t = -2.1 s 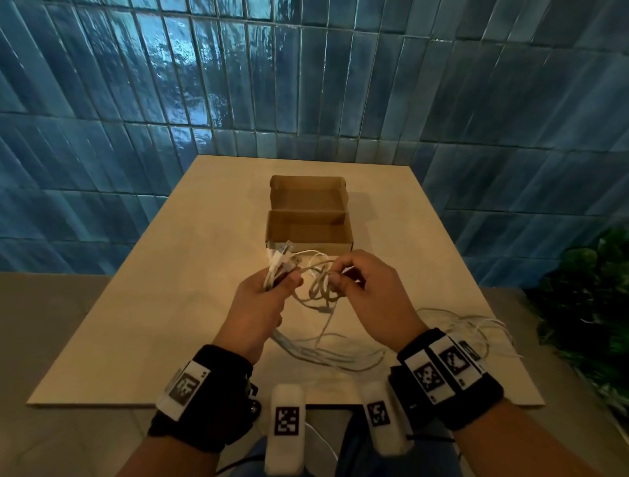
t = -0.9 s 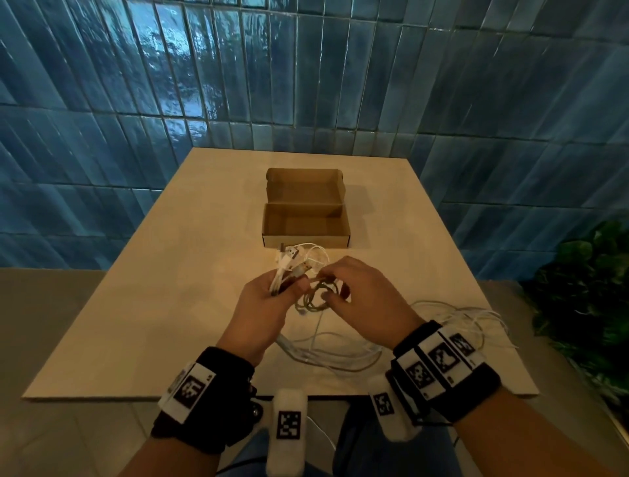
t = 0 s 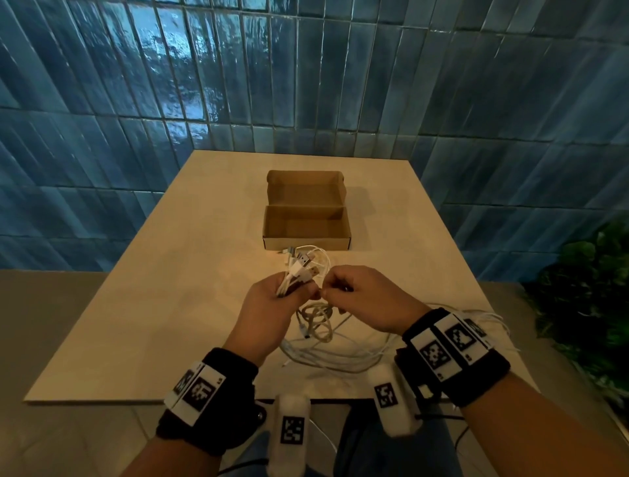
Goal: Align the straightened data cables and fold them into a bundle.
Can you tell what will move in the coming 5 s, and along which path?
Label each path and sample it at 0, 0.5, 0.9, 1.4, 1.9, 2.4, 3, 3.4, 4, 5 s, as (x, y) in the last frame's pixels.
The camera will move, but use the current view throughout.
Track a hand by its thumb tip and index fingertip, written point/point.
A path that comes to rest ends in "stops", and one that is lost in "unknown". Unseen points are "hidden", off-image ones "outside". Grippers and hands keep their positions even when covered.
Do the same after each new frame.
left hand: (312, 281)/(317, 290) (310, 277)/(314, 280) (291, 271)/(298, 274) (286, 269)/(292, 276) (288, 270)/(294, 279) (300, 266)/(303, 286) (310, 284)/(310, 286) (319, 290)/(321, 287) (306, 292)/(308, 293) (312, 286)/(313, 293)
right hand: (321, 291)/(321, 298) (333, 278)/(329, 278) (351, 266)/(349, 267) (369, 266)/(388, 240) (322, 299)/(317, 294) (337, 306)/(340, 303) (346, 305)/(328, 297) (316, 283)/(321, 291) (337, 282)/(335, 297) (327, 303)/(316, 289)

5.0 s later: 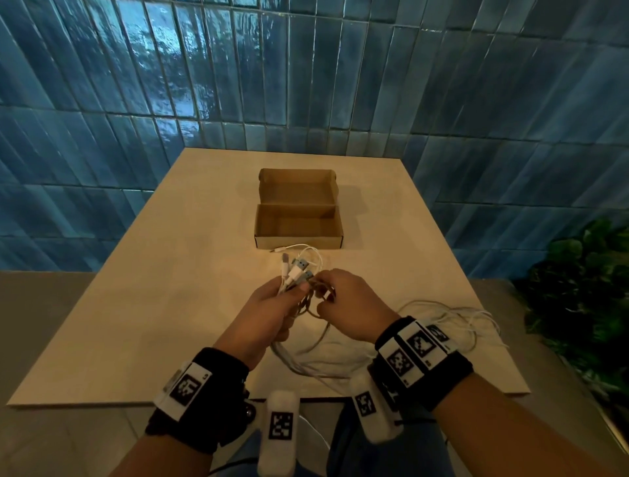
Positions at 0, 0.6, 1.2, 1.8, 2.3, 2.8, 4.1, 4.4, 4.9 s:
left hand: (303, 285)/(304, 292) (308, 275)/(311, 282) (299, 287)/(298, 278) (292, 278)/(296, 279) (306, 275)/(299, 272) (298, 280)/(298, 291) (273, 270)/(280, 284) (265, 267)/(273, 280) (296, 281)/(285, 288)
right hand: (318, 302)/(308, 288) (312, 282)/(306, 268) (315, 288)/(305, 272) (314, 289)/(306, 280) (322, 289)/(307, 278) (318, 280)/(310, 274) (309, 290)/(311, 294) (336, 271)/(331, 281) (320, 271)/(316, 278)

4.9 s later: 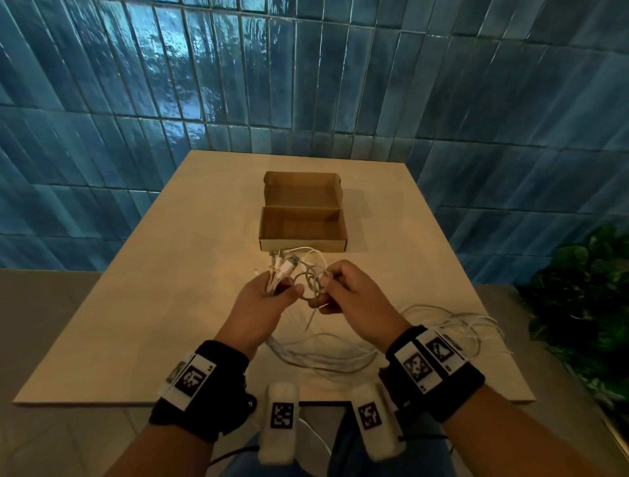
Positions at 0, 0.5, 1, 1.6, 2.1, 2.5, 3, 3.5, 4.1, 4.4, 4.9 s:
bundle of white data cables: (305, 293) (306, 279) (311, 250) (315, 226) (313, 241) (312, 245) (313, 248) (315, 251) (312, 249) (317, 259) (312, 276)
left hand: (300, 283)/(290, 291) (308, 266)/(304, 269) (325, 246)/(325, 236) (322, 219)/(323, 213) (321, 228)/(323, 231) (313, 222)/(315, 232) (316, 230)/(314, 234) (306, 225)/(307, 236) (311, 227)/(312, 247) (318, 240)/(315, 261) (313, 253)/(312, 276)
right hand: (325, 274)/(321, 281) (321, 273)/(322, 261) (317, 254)/(319, 235) (327, 231)/(322, 215) (324, 234)/(332, 223) (335, 245)/(330, 223) (337, 244)/(358, 245) (342, 256)/(343, 243) (352, 248)/(345, 231) (325, 242)/(329, 236) (324, 263)/(327, 249)

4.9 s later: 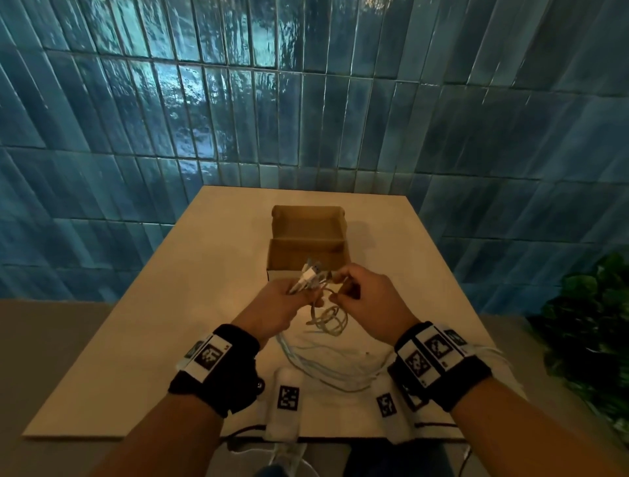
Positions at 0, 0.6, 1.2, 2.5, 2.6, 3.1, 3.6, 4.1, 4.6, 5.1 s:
bundle of white data cables: (318, 307) (313, 311) (305, 305) (306, 302) (307, 304) (305, 307) (310, 303) (309, 304) (318, 308) (307, 305)
left hand: (320, 285)/(319, 307) (312, 284)/(314, 301) (298, 283)/(301, 288) (298, 275)/(304, 280) (299, 275)/(305, 281) (298, 280)/(303, 288) (321, 289)/(318, 287) (309, 294)/(306, 288) (325, 304)/(323, 302) (307, 293)/(304, 286)
right hand: (329, 295)/(332, 281) (323, 296)/(324, 292) (341, 289)/(349, 307) (315, 316)/(325, 274) (309, 319)/(316, 280) (324, 308)/(330, 299) (332, 291)/(334, 287) (362, 273)/(352, 286) (362, 256)/(355, 258) (360, 328)/(362, 315)

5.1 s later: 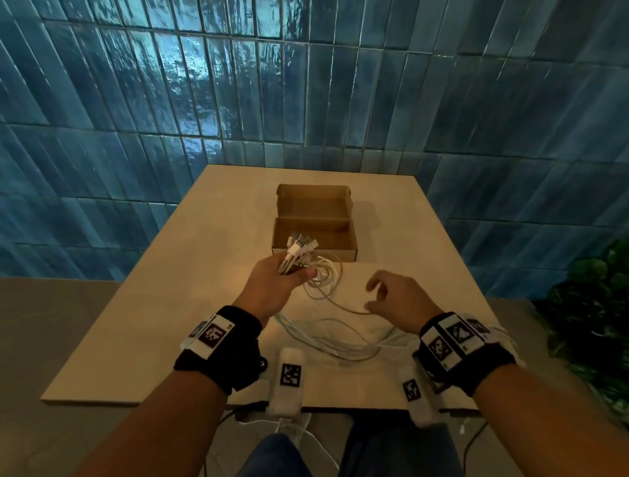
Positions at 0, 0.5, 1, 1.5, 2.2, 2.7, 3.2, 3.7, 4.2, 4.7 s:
bundle of white data cables: (313, 281) (317, 283) (320, 282) (319, 280) (317, 285) (299, 284) (319, 283) stops
left hand: (312, 269)/(310, 262) (321, 269)/(318, 274) (328, 268)/(322, 275) (322, 268)/(318, 271) (314, 264)/(311, 266) (290, 258)/(296, 259) (329, 264)/(322, 266) (334, 273)/(331, 280) (326, 275)/(326, 278) (317, 268)/(317, 272)
right hand: (364, 304)/(367, 292) (332, 270)/(327, 278) (350, 261)/(342, 266) (345, 263)/(335, 268) (349, 275)/(368, 281) (397, 265)/(400, 277) (366, 259)/(355, 272) (337, 279)/(335, 276) (332, 283)/(332, 288) (331, 281)/(332, 287)

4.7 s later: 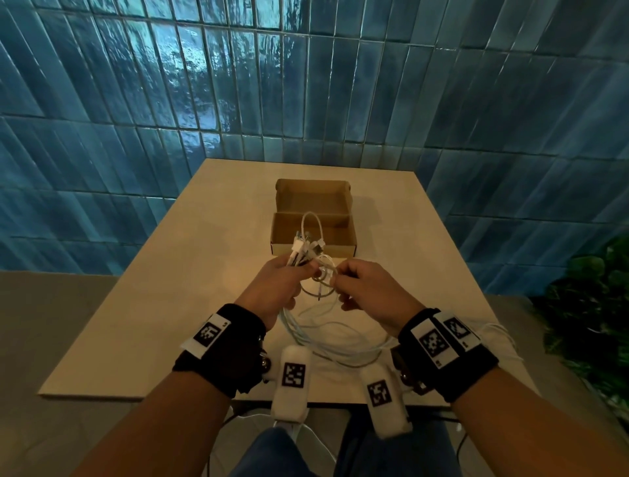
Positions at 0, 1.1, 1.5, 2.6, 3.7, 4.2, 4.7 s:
bundle of white data cables: (314, 279) (296, 276) (313, 276) (322, 281) (321, 283) (304, 278) (302, 277)
left hand: (316, 264)/(316, 268) (296, 251)/(299, 258) (320, 261)/(323, 260) (332, 270)/(333, 269) (319, 262)/(319, 281) (291, 243)/(297, 253) (292, 246)/(298, 253)
right hand: (330, 276)/(331, 282) (389, 255)/(380, 259) (335, 258)/(333, 267) (341, 264)/(338, 263) (367, 274)/(360, 274) (412, 288)/(406, 286) (400, 284)/(401, 289)

